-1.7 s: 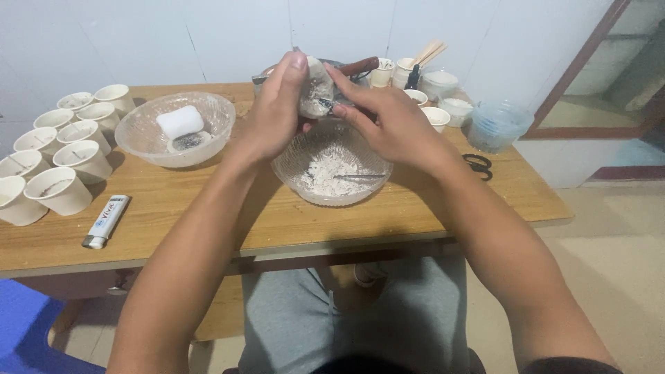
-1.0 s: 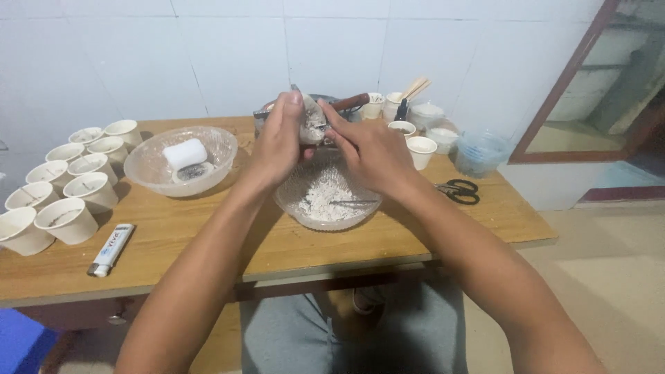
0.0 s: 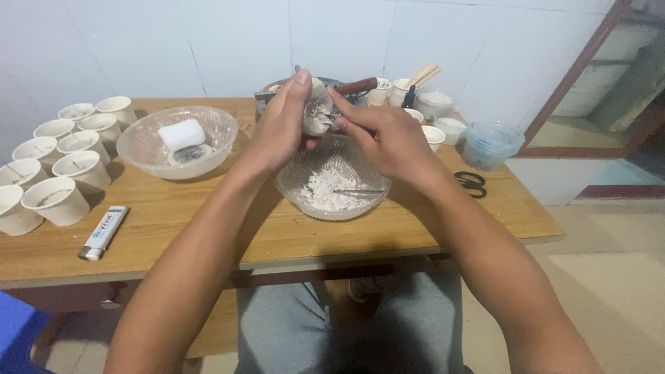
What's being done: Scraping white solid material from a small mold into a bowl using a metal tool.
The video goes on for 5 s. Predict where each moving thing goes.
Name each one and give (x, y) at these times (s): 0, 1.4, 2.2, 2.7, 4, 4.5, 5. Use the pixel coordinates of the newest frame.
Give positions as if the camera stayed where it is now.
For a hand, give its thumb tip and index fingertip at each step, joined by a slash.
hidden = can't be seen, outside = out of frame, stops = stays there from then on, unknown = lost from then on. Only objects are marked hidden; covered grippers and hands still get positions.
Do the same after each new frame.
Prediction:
left hand: (305, 71)/(327, 84) (298, 69)/(322, 75) (302, 71)/(327, 86) (303, 73)/(330, 94) (304, 71)/(329, 102) stops
right hand: (339, 124)/(329, 93) (339, 117)/(327, 84) (340, 129)/(332, 81) (341, 131)/(329, 87) (337, 138)/(329, 79) (341, 130)/(330, 86) (340, 129)/(328, 93)

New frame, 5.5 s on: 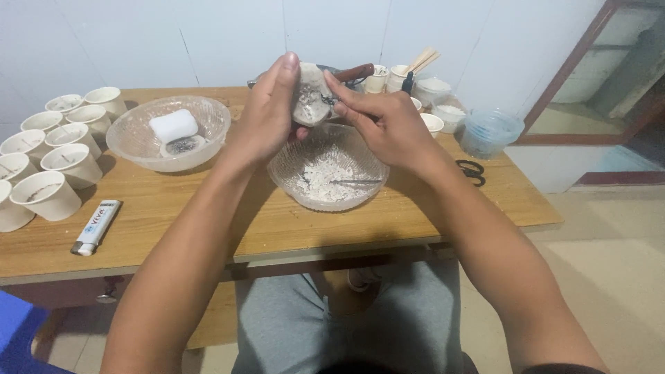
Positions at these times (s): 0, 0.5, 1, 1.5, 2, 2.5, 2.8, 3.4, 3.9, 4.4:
small metal scraping tool: (330, 102) (335, 90) (334, 107) (334, 116) (332, 116) (327, 117) (327, 117) (328, 109) (328, 102) (329, 102)
left hand: (295, 57)/(318, 86) (305, 66)/(326, 63) (286, 53)/(337, 72) (287, 55)/(341, 89) (290, 57)/(328, 84) (291, 60)/(315, 81) (290, 61)/(312, 83) stops
right hand: (337, 112)/(325, 80) (341, 101)/(334, 66) (339, 113)/(335, 57) (339, 122)/(332, 61) (340, 124)/(334, 59) (335, 125)/(326, 62) (335, 124)/(329, 66) (335, 115)/(328, 70) (335, 106)/(330, 66) (338, 104)/(328, 81)

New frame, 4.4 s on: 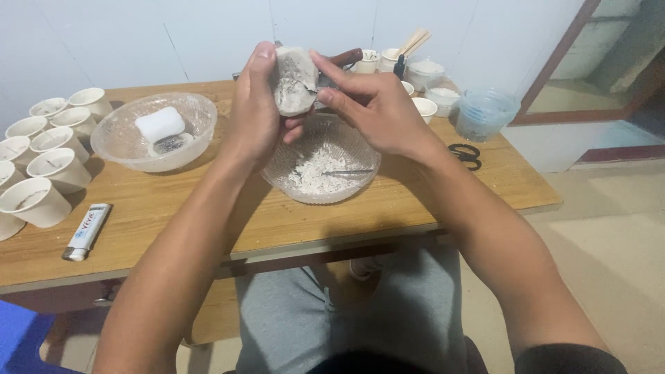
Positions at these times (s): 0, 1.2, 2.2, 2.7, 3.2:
hollowed gray-white mold block: (295, 81) (298, 86) (308, 102) stops
small metal scraping tool: (313, 91) (314, 103) stops
left hand: (268, 46)/(291, 74) (276, 43)/(321, 70) (292, 65)/(318, 89) (292, 66)/(312, 94) (295, 68)/(322, 74)
right hand: (322, 93)/(311, 69) (323, 115)/(318, 47) (323, 119)/(311, 66) (322, 117)/(309, 74) (322, 117)/(310, 76)

